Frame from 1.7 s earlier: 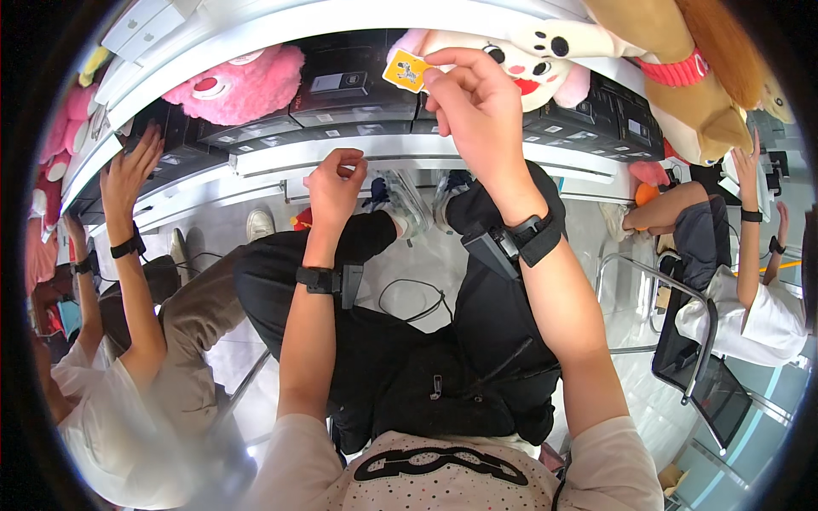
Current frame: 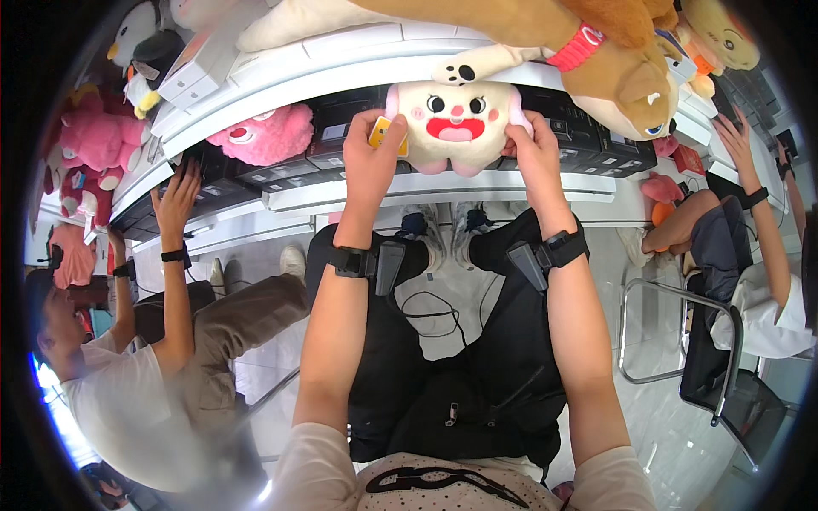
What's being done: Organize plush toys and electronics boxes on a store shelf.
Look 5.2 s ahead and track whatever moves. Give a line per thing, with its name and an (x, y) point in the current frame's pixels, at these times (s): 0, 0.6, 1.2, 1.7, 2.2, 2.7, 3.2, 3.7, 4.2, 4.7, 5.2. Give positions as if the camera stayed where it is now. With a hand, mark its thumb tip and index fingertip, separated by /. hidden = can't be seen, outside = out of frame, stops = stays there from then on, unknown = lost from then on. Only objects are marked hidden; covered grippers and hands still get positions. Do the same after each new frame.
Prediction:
cream plush toy with pink ears and red mouth: (454, 123) (448, 145) (442, 129) (436, 119) (430, 113) (422, 113) (419, 112) (422, 113) (426, 113) (427, 110) (419, 115)
small yellow picture card: (387, 135) (386, 153) (384, 175) (376, 166) (369, 159) (362, 152) (370, 152) (379, 153) (389, 154) (383, 151) (377, 153)
left hand: (400, 121)/(391, 118) (430, 151)/(398, 124) (422, 158)/(381, 116) (411, 132)/(383, 106) (406, 113)/(385, 101) (401, 132)/(361, 100) (419, 125)/(386, 88) (416, 115)/(392, 88) (385, 87)/(384, 90) (371, 88)/(372, 94) (357, 96)/(371, 99)
right hand: (507, 124)/(507, 117) (496, 151)/(498, 132) (501, 148)/(508, 114) (489, 124)/(492, 103) (490, 111)/(491, 92) (494, 117)/(507, 91) (466, 118)/(488, 83) (492, 92)/(487, 88) (483, 90)/(488, 85) (483, 90)/(493, 105) (473, 91)/(491, 109)

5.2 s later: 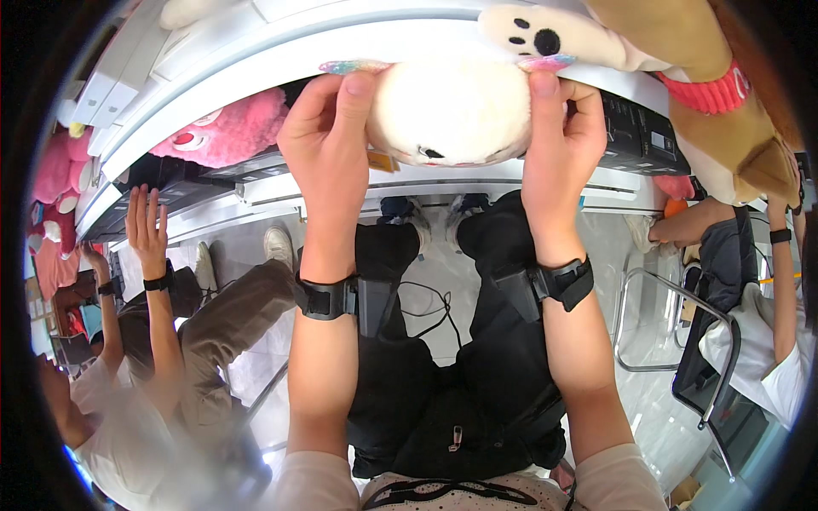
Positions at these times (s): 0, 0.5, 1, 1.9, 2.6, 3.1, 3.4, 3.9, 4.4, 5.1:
cream plush toy with pink ears and red mouth: (450, 112) (456, 105) (457, 105) (467, 105) (473, 102) (473, 102) (451, 104) stops
small yellow picture card: (380, 161) (371, 159) (332, 148) (340, 154) (365, 163) (372, 160) (368, 161) (346, 164) (349, 161) (352, 156)
left hand: (348, 75)/(370, 78) (368, 105)/(364, 89) (356, 118)/(352, 112) (342, 150)/(337, 139) (373, 152)/(372, 140) (379, 158)/(373, 147) (375, 157)/(371, 145) (356, 162)/(351, 145) stops
right hand: (528, 80)/(545, 105) (539, 115)/(543, 102) (541, 120)/(541, 110) (551, 125)/(553, 110) (545, 117)/(538, 108) (542, 121)/(550, 105) (443, 199)/(450, 180) (372, 166)/(376, 154) (371, 162)/(375, 155) (365, 162)/(374, 156)

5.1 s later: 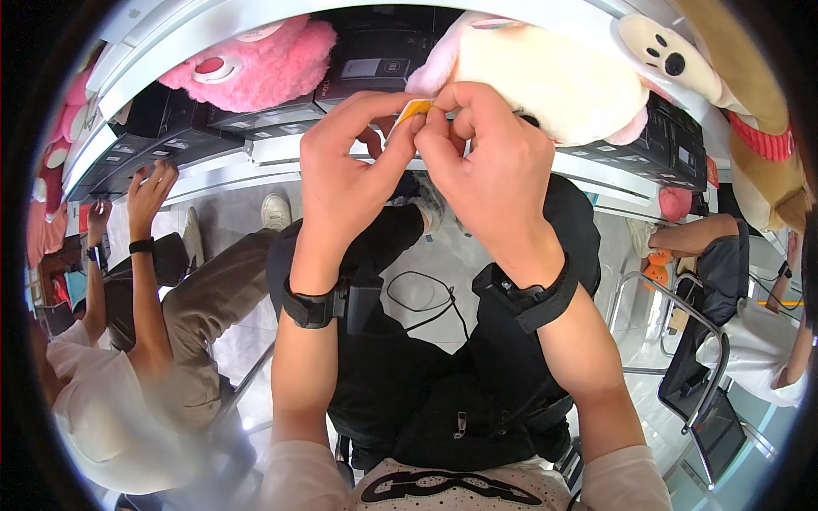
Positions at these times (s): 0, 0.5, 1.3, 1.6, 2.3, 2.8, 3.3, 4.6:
small yellow picture card: (414, 114) (406, 102) (412, 103) (411, 103) (409, 95) (406, 107) stops
left hand: (415, 122)/(418, 101) (405, 115)/(405, 93) (410, 117)/(413, 95) (410, 113)/(411, 93) (403, 107)/(398, 86) (412, 106)/(409, 91) (411, 103)/(410, 93) (409, 98)/(407, 89)
right hand: (428, 122)/(443, 117) (421, 118)/(438, 109) (427, 107)/(439, 103) (427, 105)/(440, 102) (423, 109)/(437, 96) (434, 103)/(433, 82) (432, 104)/(438, 97) (433, 108)/(440, 100)

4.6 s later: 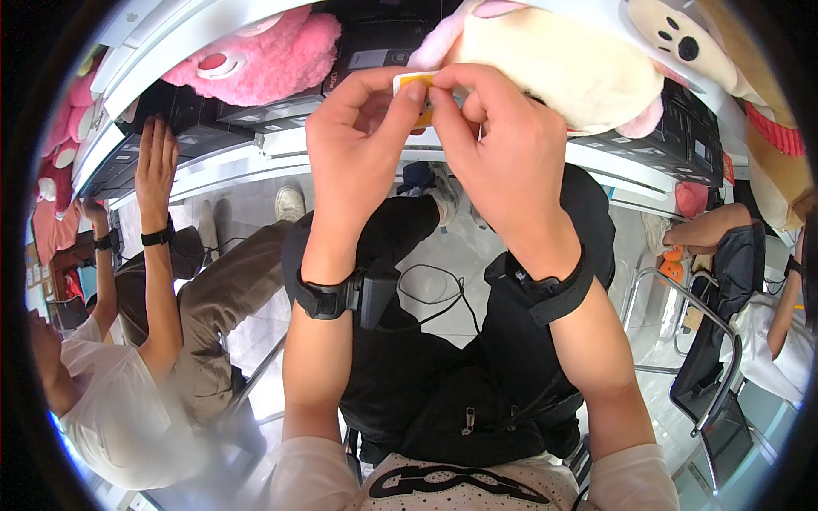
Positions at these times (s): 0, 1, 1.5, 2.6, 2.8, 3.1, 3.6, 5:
small yellow picture card: (414, 97) (413, 95) (415, 95) (421, 89) (416, 91) (418, 94) (417, 86) (423, 79)

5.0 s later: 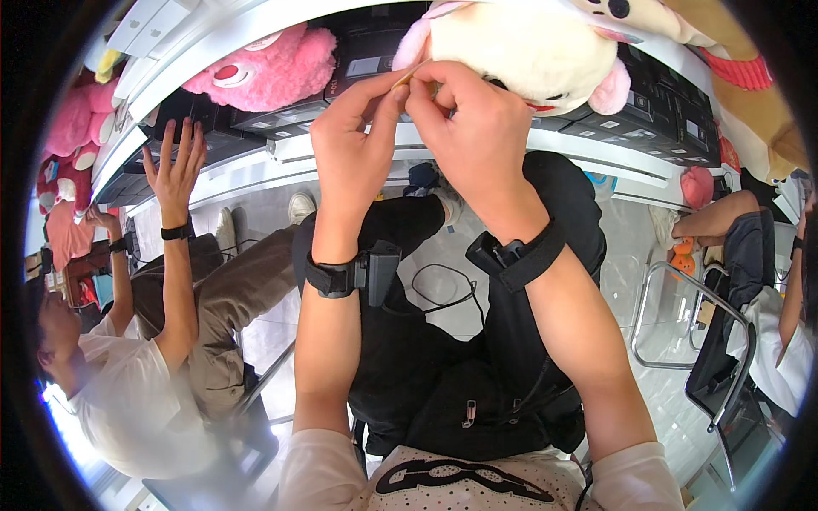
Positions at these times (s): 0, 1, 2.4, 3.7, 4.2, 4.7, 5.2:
small yellow picture card: (404, 78) (406, 78) (415, 68) (419, 59) (408, 55) (414, 56) (422, 56)
left hand: (398, 92)/(400, 74) (395, 90)/(393, 78) (406, 80)/(400, 67) (400, 70)/(396, 58) (404, 74)/(397, 63) (402, 64)/(394, 50) (405, 61)/(402, 49)
right hand: (416, 88)/(422, 81) (415, 84)/(418, 60) (419, 84)/(425, 77) (417, 74)/(422, 72) stops

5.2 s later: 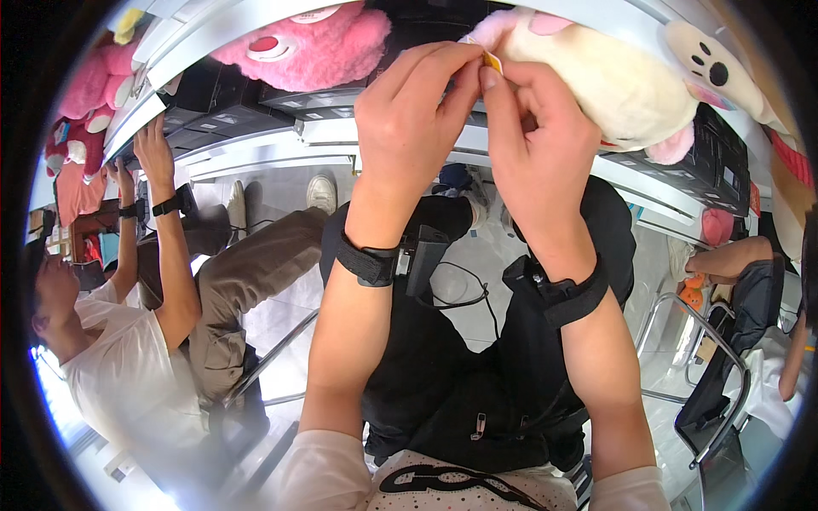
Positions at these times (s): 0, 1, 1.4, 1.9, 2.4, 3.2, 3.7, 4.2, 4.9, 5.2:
small yellow picture card: (492, 61) (488, 57) (486, 57) (474, 53) (476, 67) (494, 82) (471, 78) (472, 81) stops
left hand: (471, 63)/(472, 49) (468, 59)/(467, 49) (466, 58)/(463, 48) (458, 60)/(451, 46) (458, 72)/(456, 52) (465, 83)/(459, 70) (496, 80)/(478, 47) (475, 89)/(464, 64) (472, 83)/(454, 68) (452, 78)/(448, 68)
right hand: (489, 78)/(495, 81) (485, 73)/(494, 75) (486, 73)/(493, 70) (486, 76)/(489, 62) (485, 83)/(487, 67) (561, 199)/(560, 174) (640, 305)/(649, 292) outside (528, 233)/(559, 241) (497, 231)/(531, 238)

